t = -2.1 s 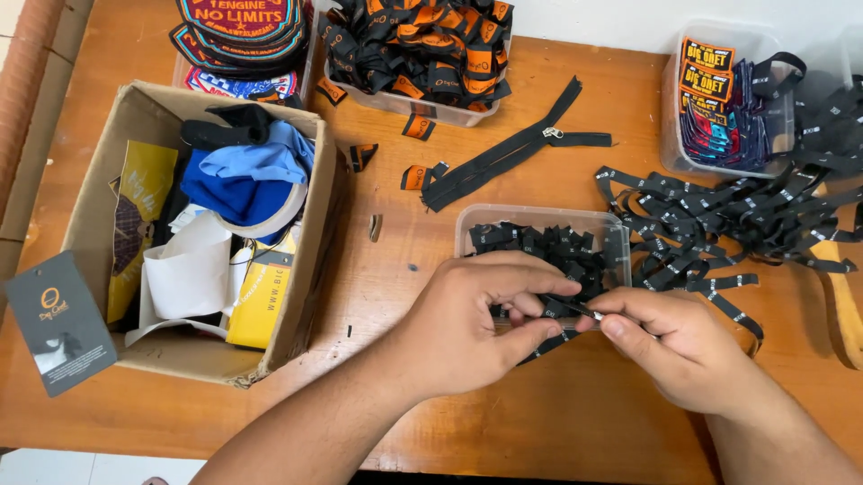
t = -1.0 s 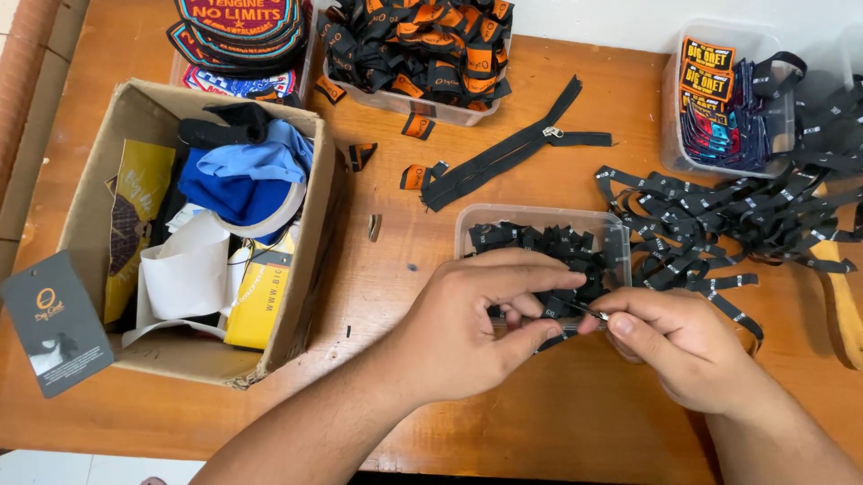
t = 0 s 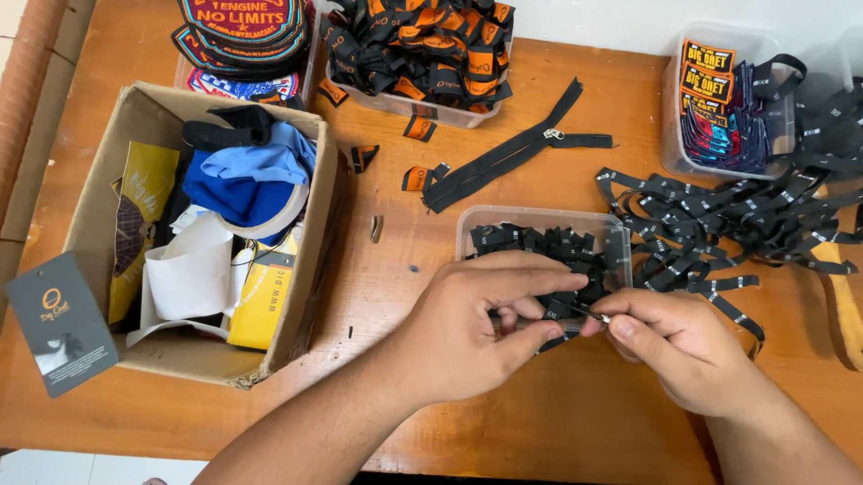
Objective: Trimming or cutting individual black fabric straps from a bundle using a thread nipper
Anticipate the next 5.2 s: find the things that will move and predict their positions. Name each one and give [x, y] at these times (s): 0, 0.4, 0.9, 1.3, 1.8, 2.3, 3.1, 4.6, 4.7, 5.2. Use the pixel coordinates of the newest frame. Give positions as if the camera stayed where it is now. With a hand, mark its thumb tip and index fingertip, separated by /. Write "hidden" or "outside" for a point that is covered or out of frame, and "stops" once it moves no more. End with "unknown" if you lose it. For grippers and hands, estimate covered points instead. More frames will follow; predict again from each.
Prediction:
thread nipper: [603, 318] [602, 318] [606, 315] [606, 317] [605, 316] [605, 316] [604, 316] [621, 322] [645, 314] [658, 288]
long black printed fabric strap: [561, 331] [562, 331] [559, 334] [560, 334] [559, 334] [561, 333] [562, 331] [568, 320] [580, 317] [560, 311]
left hand: [557, 324]/[582, 285] [561, 324]/[583, 283] [559, 320]/[578, 278] [559, 321]/[578, 279] [558, 321]/[577, 279] [558, 321]/[578, 279] [557, 322]/[581, 276] [571, 333]/[581, 262] [565, 334]/[581, 267] [549, 332]/[580, 285]
right hand: [617, 321]/[585, 332] [616, 321]/[584, 332] [621, 316]/[589, 332] [619, 319]/[588, 332] [619, 317]/[587, 331] [618, 318]/[587, 332] [618, 317]/[589, 333] [585, 329]/[586, 319] [602, 315]/[605, 301] [675, 291]/[628, 292]

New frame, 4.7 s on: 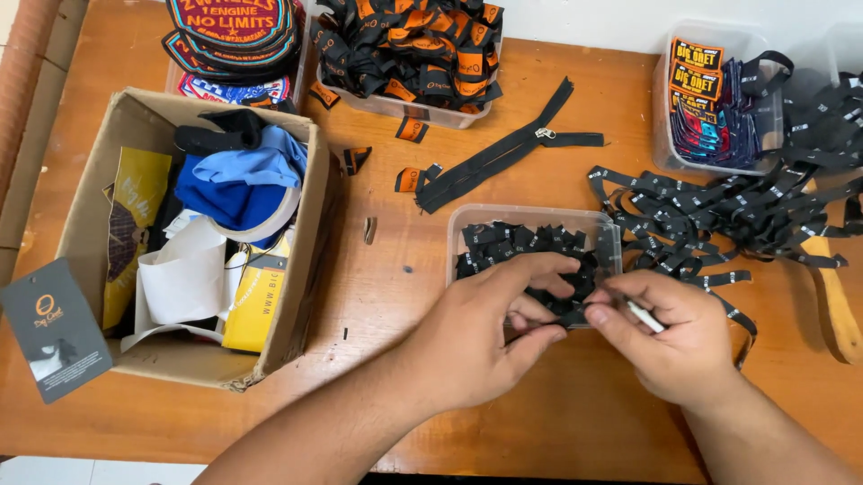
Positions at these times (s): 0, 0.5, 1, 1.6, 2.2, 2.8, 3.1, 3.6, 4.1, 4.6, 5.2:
thread nipper: [636, 311] [648, 285] [608, 305] [603, 308] [605, 310] [607, 309] [605, 308] [605, 308] [631, 307] [637, 310] [623, 307]
long black printed fabric strap: [572, 315] [551, 309] [548, 311] [550, 314] [551, 314] [550, 315] [550, 315] [550, 314] [547, 324] [575, 310] [552, 307]
left hand: [556, 332]/[570, 266] [540, 330]/[569, 283] [541, 334]/[574, 268] [543, 340]/[577, 273] [544, 339]/[576, 272] [542, 339]/[576, 267] [539, 340]/[577, 268] [540, 339]/[579, 265] [530, 314]/[556, 241] [558, 335]/[568, 264] [539, 319]/[564, 279]
right hand: [594, 313]/[597, 299] [665, 287]/[619, 289] [624, 306]/[588, 320] [620, 310]/[588, 325] [619, 312]/[590, 329] [624, 310]/[589, 327] [622, 310]/[588, 327] [619, 311]/[589, 328] [602, 315]/[591, 298] [598, 309]/[598, 310] [636, 311]/[603, 314]

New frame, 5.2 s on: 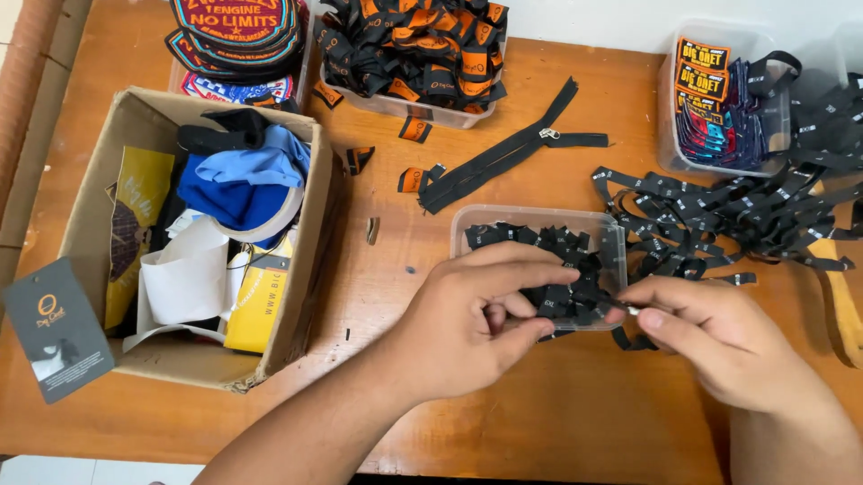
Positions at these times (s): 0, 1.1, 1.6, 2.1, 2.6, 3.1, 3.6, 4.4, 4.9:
thread nipper: [630, 310] [611, 315] [638, 312] [616, 318] [650, 303] [628, 302] [612, 313] [608, 310] [629, 315]
long black printed fabric strap: [558, 310] [559, 315] [564, 330] [565, 316] [580, 332] [558, 334] stops
left hand: [546, 322]/[572, 282] [555, 336]/[584, 285] [550, 327]/[572, 253] [564, 338]/[575, 222] [562, 353]/[603, 318] [532, 323]/[571, 272] [537, 334]/[580, 281] [542, 335]/[582, 281] [548, 324]/[578, 250]
right hand: [642, 314]/[608, 317] [626, 319]/[593, 333] [611, 319]/[600, 301] [581, 324]/[580, 297] [608, 302]/[610, 294] [643, 306]/[611, 299] [629, 313]/[589, 322] [625, 315]/[590, 322] [603, 323]/[590, 303]

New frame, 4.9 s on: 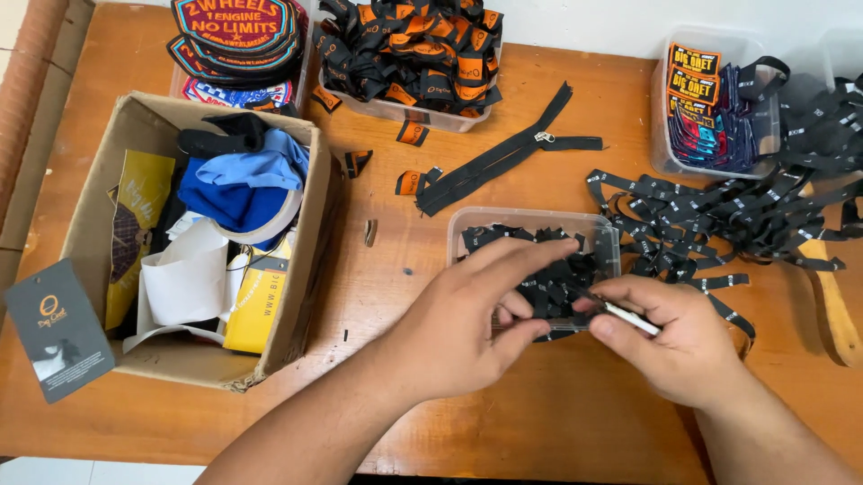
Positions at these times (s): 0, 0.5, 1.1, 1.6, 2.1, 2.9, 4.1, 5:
thread nipper: [623, 314] [629, 314] [629, 292] [606, 309] [602, 308] [628, 312] [630, 297] [603, 310]
long black printed fabric strap: [557, 331] [572, 316] [550, 332] [547, 314] [547, 312] [546, 326] [550, 324] [550, 313]
left hand: [542, 322]/[571, 250] [550, 330]/[573, 263] [539, 319]/[565, 268] [544, 331]/[575, 280] [543, 333]/[575, 281] [541, 308]/[556, 232] [529, 327]/[574, 274] [532, 336]/[578, 282]
right hand: [597, 322]/[585, 302] [587, 310]/[585, 304] [639, 296]/[613, 285] [621, 312]/[589, 312] [618, 313]/[585, 316] [605, 320]/[591, 298] [637, 306]/[605, 304] [618, 315]/[585, 327]

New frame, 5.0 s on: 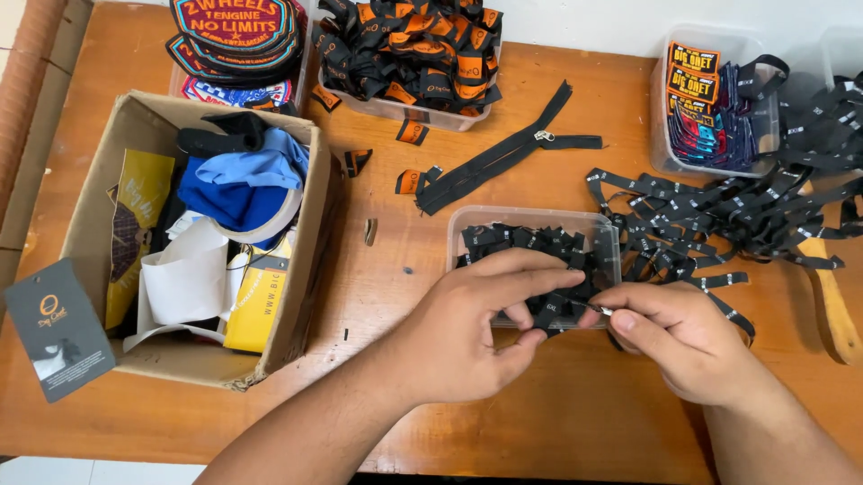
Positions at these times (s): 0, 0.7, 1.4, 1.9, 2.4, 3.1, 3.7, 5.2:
thread nipper: [603, 310] [603, 312] [614, 306] [627, 309] [626, 314] [636, 311] [626, 312] [593, 313]
long black printed fabric strap: [550, 313] [549, 314] [542, 331] [540, 330] [568, 317] [570, 332] [563, 323] [558, 319]
left hand: [532, 335]/[579, 281] [533, 335]/[579, 281] [520, 312]/[551, 240] [523, 302]/[551, 230] [546, 337]/[565, 235] [544, 343]/[575, 311] [562, 338]/[583, 323] [551, 325]/[571, 283]
right hand: [617, 314]/[585, 326] [618, 315]/[585, 325] [624, 310]/[595, 310] [607, 318]/[596, 298] [590, 314]/[591, 310] [598, 310]/[597, 308] [592, 310]/[584, 309] [610, 320]/[578, 319]

